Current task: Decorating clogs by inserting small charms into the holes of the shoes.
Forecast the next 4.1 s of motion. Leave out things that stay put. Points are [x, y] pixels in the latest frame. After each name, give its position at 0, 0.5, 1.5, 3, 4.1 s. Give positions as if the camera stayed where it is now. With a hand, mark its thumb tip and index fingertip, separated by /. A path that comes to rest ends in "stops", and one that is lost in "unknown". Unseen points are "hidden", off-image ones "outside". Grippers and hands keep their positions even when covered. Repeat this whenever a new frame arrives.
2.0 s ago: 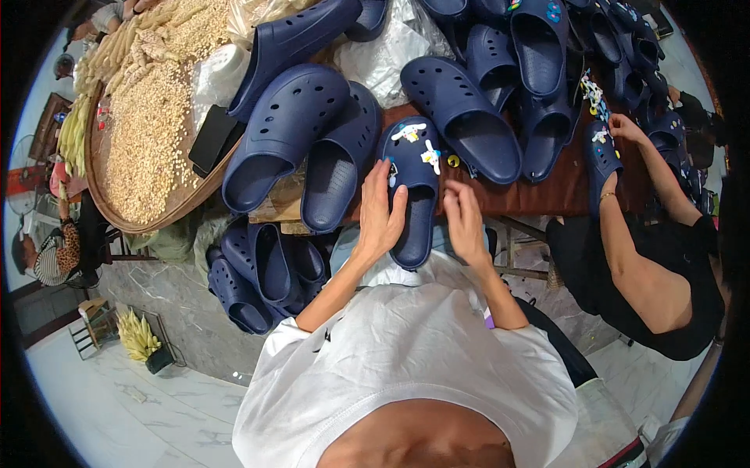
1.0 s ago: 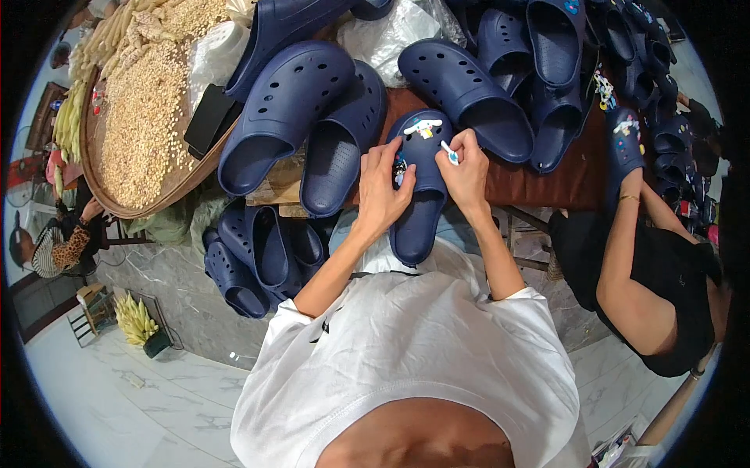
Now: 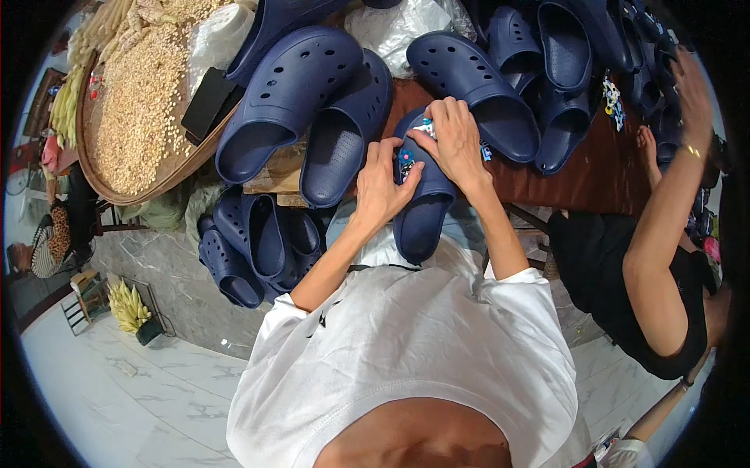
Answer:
white and yellow puppy charm: [427, 128] [479, 147] [472, 146] stops
small white cartoon charm: [405, 171] hidden hidden [410, 168] [427, 168]
left hand: [419, 166]/[400, 142] [417, 166]/[393, 147] [410, 164]/[403, 147] [411, 179]/[400, 177] [417, 155]/[419, 169]
right hand: [417, 130]/[432, 117] [462, 134]/[474, 139] [444, 158]/[446, 158] [439, 156]/[442, 155] [428, 174]/[429, 160]

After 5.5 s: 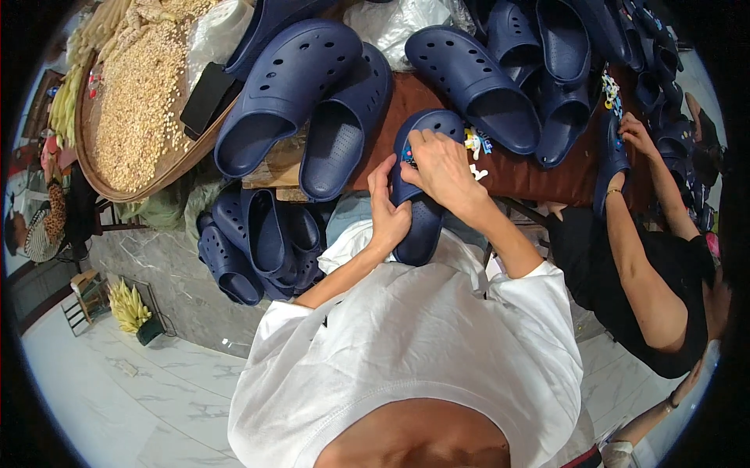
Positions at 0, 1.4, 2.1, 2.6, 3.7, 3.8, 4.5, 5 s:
navy blue clog: [422, 187] [415, 181] [417, 183] [415, 183] [417, 177] [415, 177] [401, 166] [379, 170]
blue flower charm: [409, 153] [427, 147] [477, 144] stops
black and white shield charm: hidden [408, 162] [411, 156] hidden [424, 157] [421, 154] [417, 154] [424, 163]
left hand: [404, 204]/[393, 156] [392, 199]/[397, 158] [402, 191]/[394, 153] [395, 183]/[386, 163] [403, 192]/[409, 181] [401, 188]/[407, 176] [402, 158]/[415, 154] [400, 173]/[401, 161]
right hand: [407, 165]/[420, 149] [431, 146]/[439, 142] [413, 162]/[437, 153] [401, 156]/[412, 144] [419, 162]/[439, 155] [415, 159]/[435, 151] [423, 155]/[438, 156] [405, 170]/[435, 168]

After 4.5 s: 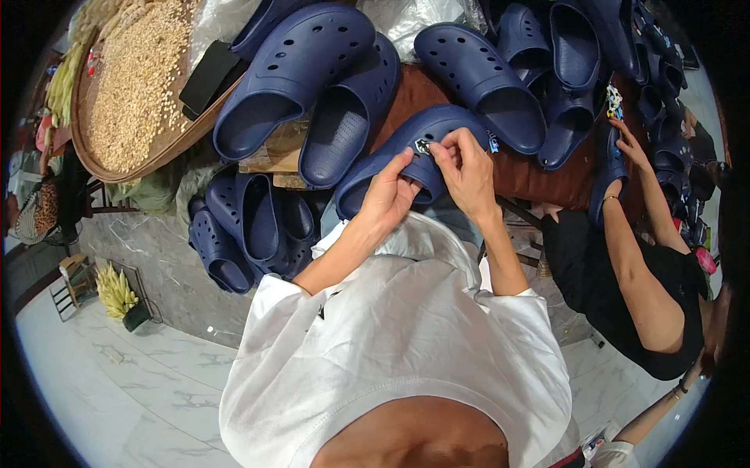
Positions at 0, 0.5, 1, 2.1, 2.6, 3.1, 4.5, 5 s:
navy blue clog: [404, 158] [383, 160] [383, 156] [408, 85] outside outside stops
navy blue clog: [482, 87] [482, 87] [482, 87] [482, 87] [482, 87] [482, 87] [469, 95] [391, 115]
navy blue clog: [608, 164] [608, 164] [608, 164] [608, 164] [608, 164] [608, 164] [520, 21] [460, 84]
black and white shield charm: [423, 146] [429, 156] hidden [475, 133] hidden hidden hidden hidden
left hand: [408, 149]/[420, 146] [406, 164]/[407, 152] [398, 153]/[396, 143] [361, 85]/[397, 80] outside outside [440, 108]/[420, 84] [350, 119]/[360, 103]
right hand: [430, 148]/[445, 150] [411, 161]/[441, 161] [431, 142]/[438, 147] [469, 149]/[468, 137] [458, 159]/[455, 153] [494, 138]/[497, 127] [542, 75]/[571, 70] [443, 164]/[456, 142]

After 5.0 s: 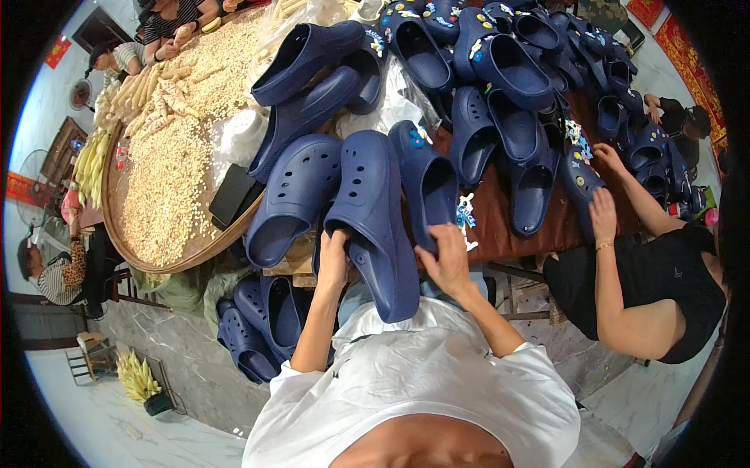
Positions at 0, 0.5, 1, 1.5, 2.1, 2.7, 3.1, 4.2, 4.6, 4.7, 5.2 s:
navy blue clog: [371, 220] [388, 197] [435, 170] [455, 72] [453, 43] stops
navy blue clog: [424, 181] [427, 177] [427, 177] [414, 196] [412, 193] [405, 200] [404, 222] stops
small pink charm: hidden [430, 169] [430, 169] [430, 169] [430, 169] [430, 169] [430, 169] [430, 169] [430, 169] [430, 169] [426, 199]
left hand: [345, 228]/[352, 213] [358, 203]/[351, 183] [384, 155]/[377, 139] [407, 177]/[398, 153] [403, 224]/[399, 195] [416, 189]/[420, 196] [413, 222]/[418, 230] [413, 228]/[420, 234] [416, 224]/[419, 224] [422, 223]/[421, 223] [424, 222]/[422, 220]
right hand: [426, 251]/[431, 229] [444, 260]/[433, 233] [445, 245]/[456, 217] [468, 140]/[478, 125] [459, 96]/[465, 91] [429, 196]/[432, 191] [419, 222]/[432, 219] [427, 217]/[435, 223] [446, 210]/[450, 212] [448, 207]/[459, 204] [423, 200]/[440, 210]

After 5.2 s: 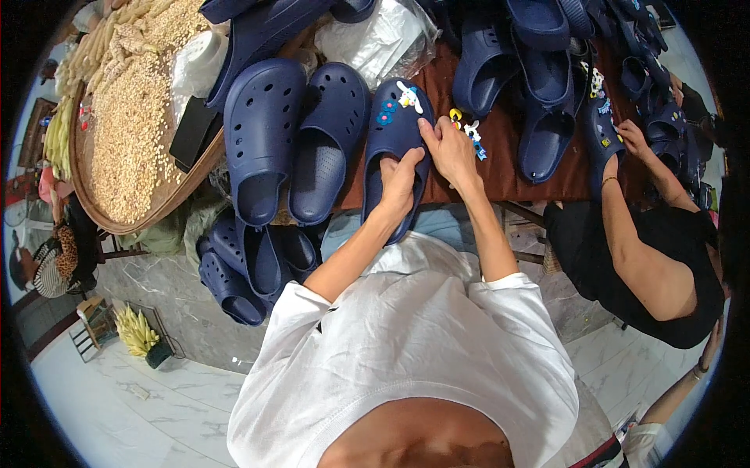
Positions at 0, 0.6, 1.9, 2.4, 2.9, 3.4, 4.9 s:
navy blue clog: [397, 150] [396, 152] [402, 159] [400, 161] [399, 159] [399, 158] [420, 60]
white and yellow puppy charm: [409, 97] [409, 97] [459, 124] [471, 134] hidden hidden hidden
blue flower charm: [388, 106] [388, 106] [388, 106] [402, 115] [422, 115] hidden hidden
blue flower charm: [384, 118] [384, 118] [384, 118] [384, 118] [384, 118] [409, 111] hidden
left hand: [420, 150]/[418, 147] [423, 147]/[417, 134] [398, 135]/[408, 120] [403, 144]/[409, 121] [386, 129]/[405, 121] [380, 132]/[401, 122] [360, 14]/outside
right hand: [420, 124]/[439, 136] [457, 121]/[460, 124] [444, 118]/[453, 107] [407, 114]/[411, 104] [418, 114]/[437, 112] [411, 109]/[421, 109] [436, 103]/[457, 75]

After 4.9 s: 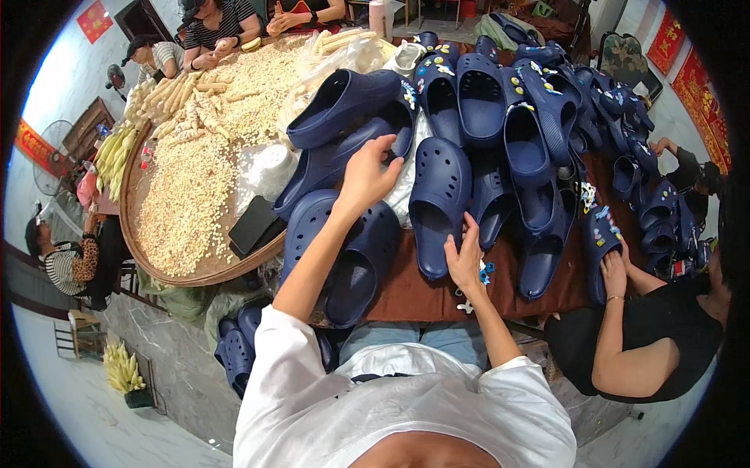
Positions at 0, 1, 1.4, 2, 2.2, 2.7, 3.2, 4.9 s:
navy blue clog: [438, 205] [445, 198] [433, 196] [458, 173] [404, 187] stops
navy blue clog: [400, 119] [413, 105] [414, 90] [430, 158] [418, 235] [417, 295] stops
blue and white lettering charm: hidden hidden hidden [436, 102] [436, 102] [436, 102] [441, 274] [472, 278]
left hand: [399, 163]/[393, 139] [411, 111]/[404, 105] [410, 76]/[408, 78] [407, 154]/[408, 148] [411, 252]/[414, 231] [430, 328]/[427, 308] [430, 288]/[435, 281] [422, 280]/[428, 281]
right hand: [450, 237]/[467, 214] [444, 234]/[463, 218] [442, 222]/[462, 204] [423, 171]/[434, 152] [446, 187]/[446, 178] [452, 266]/[452, 260] [434, 270]/[447, 264] [457, 290]/[457, 284]

